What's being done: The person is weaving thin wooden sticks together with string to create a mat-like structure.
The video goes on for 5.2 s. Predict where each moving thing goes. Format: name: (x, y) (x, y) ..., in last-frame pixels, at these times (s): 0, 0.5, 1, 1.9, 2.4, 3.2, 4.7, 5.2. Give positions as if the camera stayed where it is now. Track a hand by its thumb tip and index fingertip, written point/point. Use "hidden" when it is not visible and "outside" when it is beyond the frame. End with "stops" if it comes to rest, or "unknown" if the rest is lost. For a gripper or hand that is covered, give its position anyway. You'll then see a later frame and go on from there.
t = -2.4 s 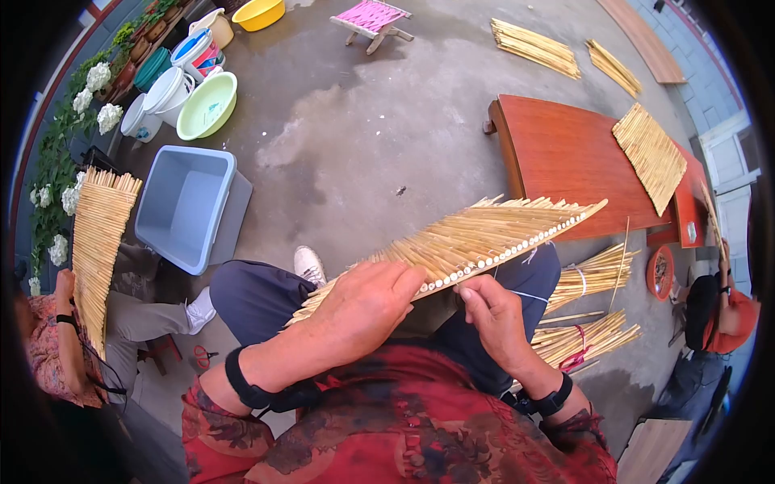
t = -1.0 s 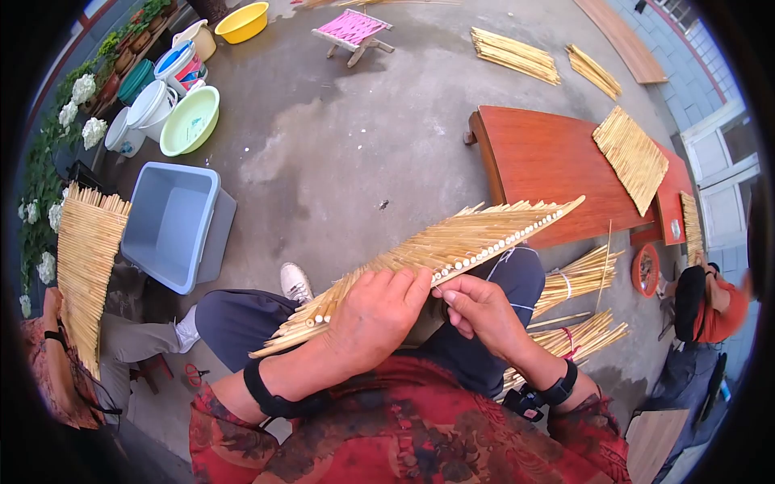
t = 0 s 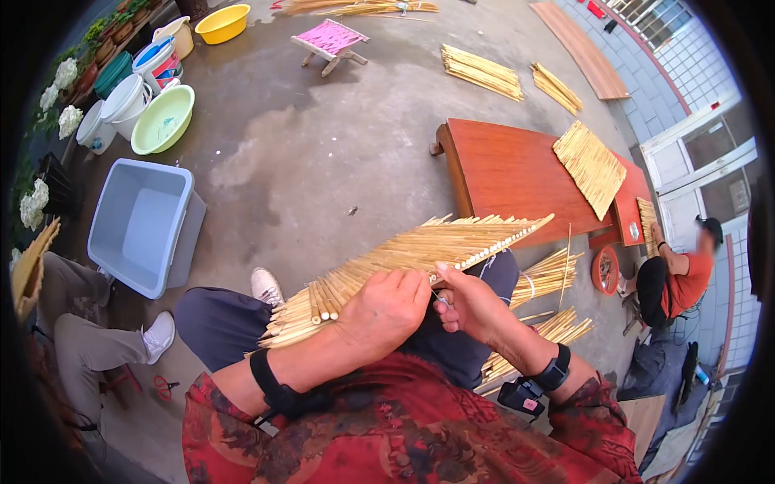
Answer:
woven stick mat: (406, 259) (403, 254) (388, 227) (334, 183) (360, 217) (332, 209) (367, 241) (341, 259)
white string: (487, 269) (490, 269) (417, 274) (558, 252) (450, 359) (438, 430) hidden hidden
metal sewing needle: (438, 296) (421, 268) (404, 239) hidden hidden hidden (355, 211) hidden
left hand: (412, 306)/(415, 291) (410, 308)/(415, 289) (360, 229)/(365, 219) (317, 168)/(324, 158) (324, 218)/(339, 200) (303, 194)/(313, 183) (346, 247)/(358, 233) (343, 271)/(348, 258)
right hand: (435, 269)/(431, 289) (429, 263)/(423, 279) (437, 257)/(434, 249) (598, 288)/(590, 268) (551, 314)/(530, 296) (577, 431)/(581, 409) (415, 215)/(413, 208) (355, 248)/(361, 245)

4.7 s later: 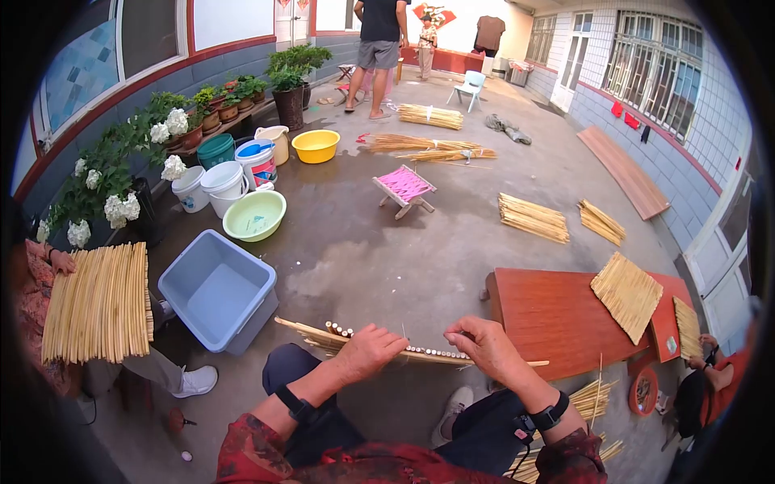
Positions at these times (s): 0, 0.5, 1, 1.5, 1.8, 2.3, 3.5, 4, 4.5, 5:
woven stick mat: (409, 355) (386, 364) (387, 365) (374, 369) (376, 357) (375, 359) (377, 360) (374, 360) (385, 359) (385, 361)
white string: hidden hidden hidden hidden hidden hidden (362, 369) (354, 373) (416, 308) (363, 367)
metal sewing needle: (404, 332) hidden hidden hidden hidden (398, 348) (394, 340) (384, 344) (457, 246) hidden
left hand: (392, 356)/(403, 347) (386, 372)/(392, 363) (390, 372)/(396, 365) (382, 375)/(389, 366) (387, 378)/(393, 368) (386, 374)/(392, 367) (365, 356)/(375, 353) (361, 355)/(368, 350) (361, 354)/(369, 347) (351, 360)/(363, 350)
right hand: (445, 337)/(446, 333) (399, 357)/(404, 357) (403, 360)/(406, 362) (394, 357)/(400, 364) (400, 359)/(406, 365) (398, 355)/(403, 364) (397, 334)/(394, 329) (380, 347)/(385, 352) (468, 250)/(473, 248) (375, 329)/(372, 339)

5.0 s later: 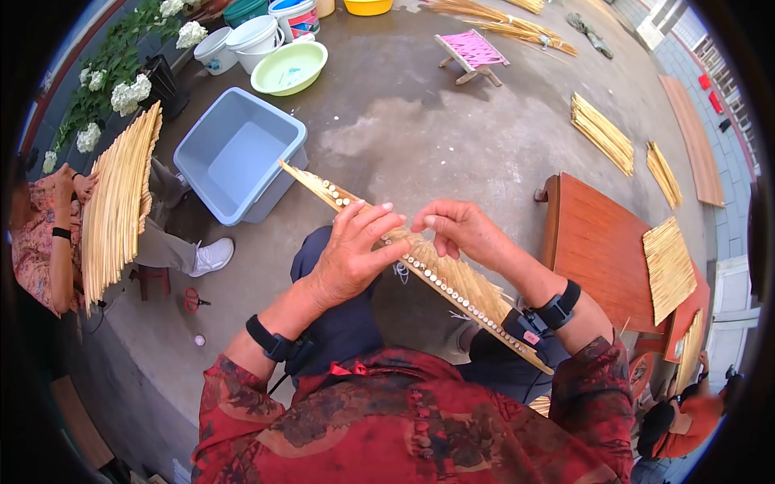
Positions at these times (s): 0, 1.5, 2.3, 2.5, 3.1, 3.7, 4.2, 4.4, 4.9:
woven stick mat: (430, 266) (404, 263) (408, 258) (418, 260) (423, 263) (424, 258) (429, 249) (423, 260) (419, 263)
white string: (401, 270) (355, 265) (395, 283) (392, 281) (471, 183) (471, 204) (438, 219) hidden hidden
metal sewing needle: hidden (407, 240) (413, 229) (420, 207) (533, 115) (528, 109) hidden hidden hidden
left hand: (387, 256)/(405, 249) (333, 294)/(320, 250) (383, 284)/(383, 281) (375, 282)/(378, 280) (378, 283)/(383, 282) (388, 278)/(401, 265) stops
right hand: (425, 220)/(418, 231) (411, 257)/(416, 260) (422, 240)/(425, 244) (441, 212)/(445, 210) (523, 123)/(520, 132) (518, 131)/(512, 140) (426, 234)/(414, 231) (401, 259)/(394, 257) (418, 246)/(413, 250)

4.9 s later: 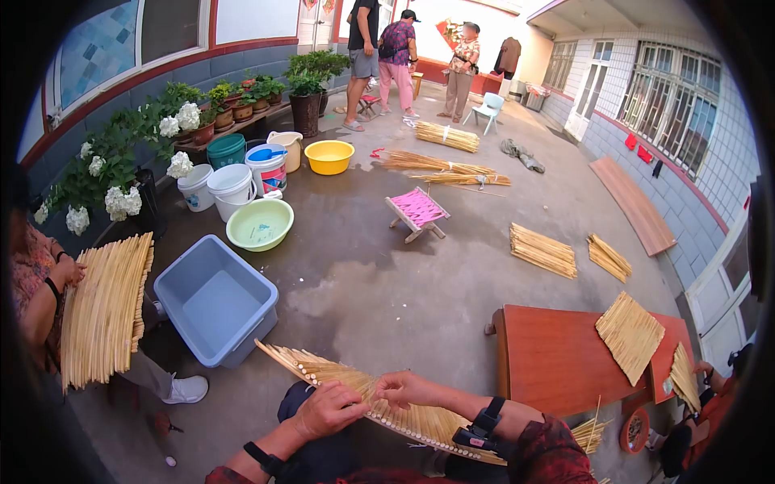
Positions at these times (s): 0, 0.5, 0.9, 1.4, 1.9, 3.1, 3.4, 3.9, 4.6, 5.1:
woven stick mat: (381, 405) (379, 414) (377, 404) (370, 403) (376, 404) (376, 396) (390, 402) (389, 408) (362, 408) (358, 395)
white string: hidden hidden (381, 391) (362, 402) (370, 401) (365, 384) (397, 390) (427, 413) (371, 405) (377, 396)
metal sewing needle: hidden hidden hidden hidden hidden hidden hidden hidden (387, 402) (367, 414)
left hand: (360, 414)/(366, 408) (357, 415)/(365, 406) (354, 417)/(358, 402) (353, 417)/(358, 403) (354, 415)/(359, 403) (357, 419)/(363, 410) (352, 417)/(360, 404) (351, 416)/(354, 405) (339, 425)/(343, 410) (336, 417)/(343, 409)
right hand: (380, 393)/(376, 396) (372, 405)/(373, 401) (387, 387)/(387, 385) (373, 404)/(368, 400) (373, 393)/(370, 396) (363, 354)/(352, 359) (420, 371)/(413, 374) (450, 408)/(442, 409) (393, 406)/(384, 408) (375, 420)/(376, 416)

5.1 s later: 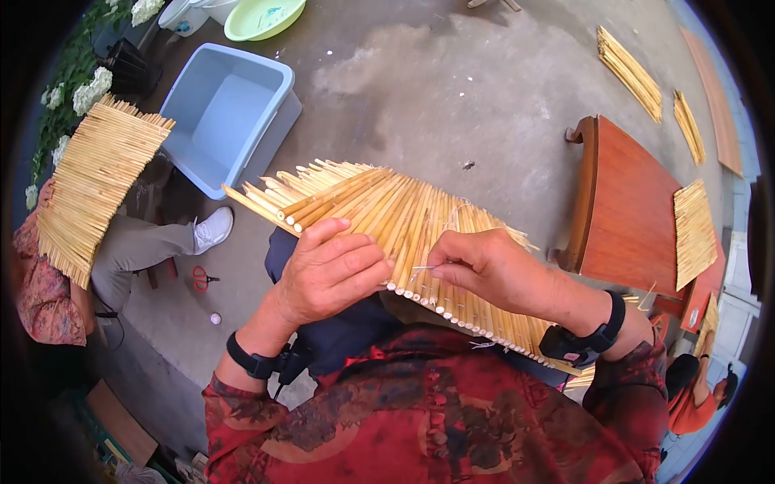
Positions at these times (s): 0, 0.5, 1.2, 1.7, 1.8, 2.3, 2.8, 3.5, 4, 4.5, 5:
woven stick mat: (412, 236) (406, 237) (401, 235) (396, 234) (394, 235) (420, 218) (412, 206) (398, 205) (394, 208) (396, 208) (390, 215)
white string: (442, 236) (420, 254) (414, 254) hidden hidden hidden hidden hidden hidden hidden hidden
metal sewing needle: (424, 267) (416, 279) (414, 279) (434, 235) (438, 226) (460, 174) (477, 157) hidden hidden hidden hidden
left hand: (375, 274)/(387, 264) (375, 275)/(387, 265) (376, 275)/(384, 267) (376, 275)/(383, 267) (379, 275)/(384, 266) (423, 197)/(427, 173) (422, 166)/(437, 151) (413, 171)/(411, 159) (406, 170)/(400, 165) (407, 185)/(403, 170) (402, 177)/(397, 174)
right hand: (436, 280)/(437, 271) (433, 285)/(427, 278) (435, 279)/(426, 277) (443, 278)/(443, 274) (438, 277)/(437, 271) (483, 165)/(467, 150) (499, 158)/(479, 152) (515, 155)/(474, 155) (512, 161)/(468, 161) (494, 165)/(458, 168) (497, 166)/(456, 168)

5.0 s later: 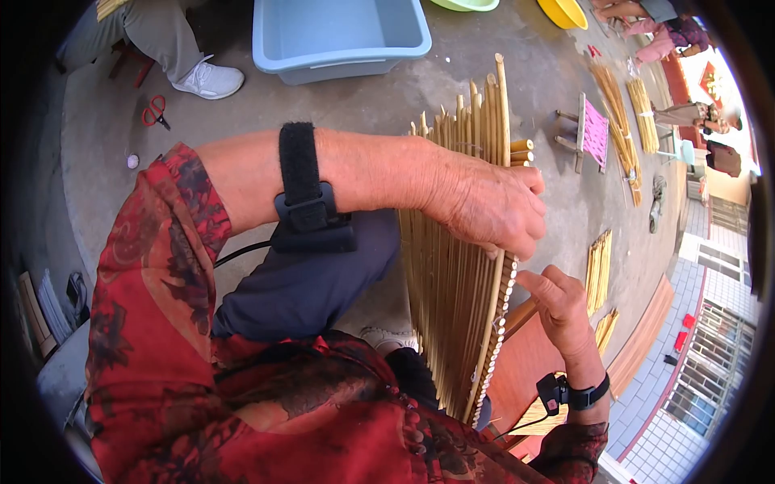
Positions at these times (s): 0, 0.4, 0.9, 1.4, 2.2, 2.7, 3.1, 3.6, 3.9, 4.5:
woven stick mat: (463, 269) (457, 266) (479, 270) (479, 266) (488, 269) (474, 263) (478, 264) (488, 261) (487, 250) (491, 261)
white string: hidden hidden hidden hidden (512, 258) (503, 260) (497, 262) (515, 261) (526, 260) (547, 259)
metal sewing needle: hidden hidden (511, 282) hidden hidden hidden (486, 295) (532, 290) (545, 285) (567, 277)
left hand: (500, 256)/(500, 251) (496, 254)/(497, 250) (482, 262)/(506, 269) (477, 272)/(488, 279) (477, 277)/(495, 284) (461, 276)/(480, 288) (463, 285)/(481, 294) (479, 280)/(497, 286) (478, 270)/(496, 269) (473, 275)/(503, 273)
right hand: (531, 292)/(518, 275) (525, 290)/(512, 275) (526, 287)/(522, 275) (502, 288)/(506, 278) (513, 279)/(516, 263) (482, 294)/(487, 288) (503, 307)/(514, 300) (550, 278)/(551, 264) (498, 282)/(498, 276) (571, 281)/(565, 276)

